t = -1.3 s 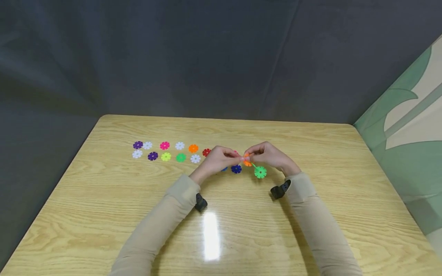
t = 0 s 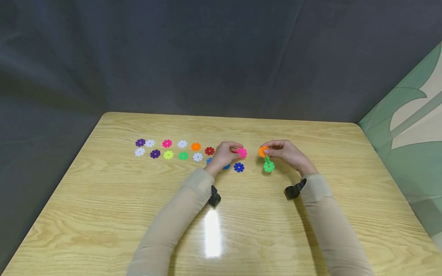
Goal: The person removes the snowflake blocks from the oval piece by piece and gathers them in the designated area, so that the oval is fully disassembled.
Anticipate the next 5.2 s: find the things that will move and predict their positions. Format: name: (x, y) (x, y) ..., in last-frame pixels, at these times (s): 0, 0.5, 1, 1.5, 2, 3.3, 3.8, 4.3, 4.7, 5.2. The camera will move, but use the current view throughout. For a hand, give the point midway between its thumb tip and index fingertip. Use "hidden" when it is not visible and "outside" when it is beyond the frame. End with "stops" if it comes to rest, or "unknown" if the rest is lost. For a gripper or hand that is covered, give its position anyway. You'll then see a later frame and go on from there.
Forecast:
orange snowflake block: (263, 152) (264, 151) (264, 147) (261, 148) (259, 151) (256, 154) (257, 158) (255, 153) (254, 153) (251, 153)
green snowflake block: (267, 159) (265, 159) (261, 154) (254, 155) (252, 157) (251, 162) hidden hidden hidden hidden
green snowflake block: (269, 166) (264, 166) (257, 161) (249, 158) (247, 164) (248, 170) (249, 172) (250, 171) (252, 171) (248, 170)
left hand: (248, 152) (252, 154) (257, 150) (259, 157) (261, 156) (262, 162) (262, 165) (263, 162) (263, 162) (259, 162)
right hand: (267, 151) (270, 150) (269, 147) (266, 149) (263, 152) (261, 154) (261, 155) (259, 154) stops

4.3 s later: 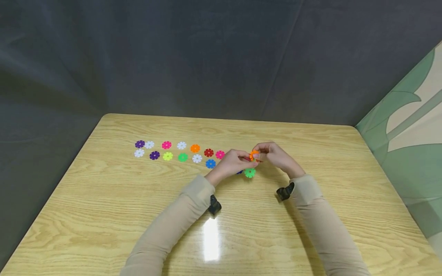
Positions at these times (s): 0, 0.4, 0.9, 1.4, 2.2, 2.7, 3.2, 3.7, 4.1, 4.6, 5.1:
orange snowflake block: (253, 155) (253, 154) (250, 154) (251, 153) (251, 153) (270, 142) (264, 155) stops
green snowflake block: hidden hidden hidden hidden hidden (248, 180) (247, 175) (247, 170) (240, 161) (239, 158) (243, 159)
green snowflake block: (249, 172) (250, 173) (247, 171) (248, 171) (247, 172) (246, 190) (247, 184) (251, 175) (248, 164) (246, 161) (249, 163)
left hand: (262, 163) (261, 163) (258, 163) (259, 163) (258, 163) (256, 178) (255, 173) (253, 168) (246, 159) (245, 156) (250, 159)
right hand: (258, 156) (258, 156) (255, 155) (256, 153) (255, 153) (272, 140) (272, 153) (272, 151) (259, 152) (253, 157) (252, 160)

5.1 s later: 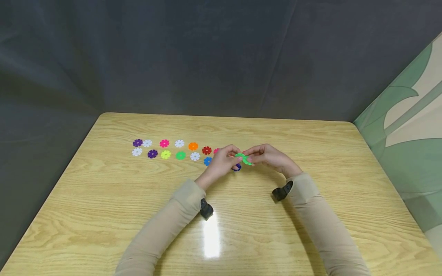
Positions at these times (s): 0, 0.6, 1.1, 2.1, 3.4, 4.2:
green snowflake block: (240, 156) (244, 161) (246, 163) (252, 167) stops
green snowflake block: (247, 161) (253, 167) (254, 169) (261, 173) (266, 167) (265, 168)
left hand: (247, 157) (251, 161) (253, 164) (259, 168) (255, 166) unknown
right hand: (250, 158) (253, 163) (255, 168) (260, 172) (273, 165) unknown

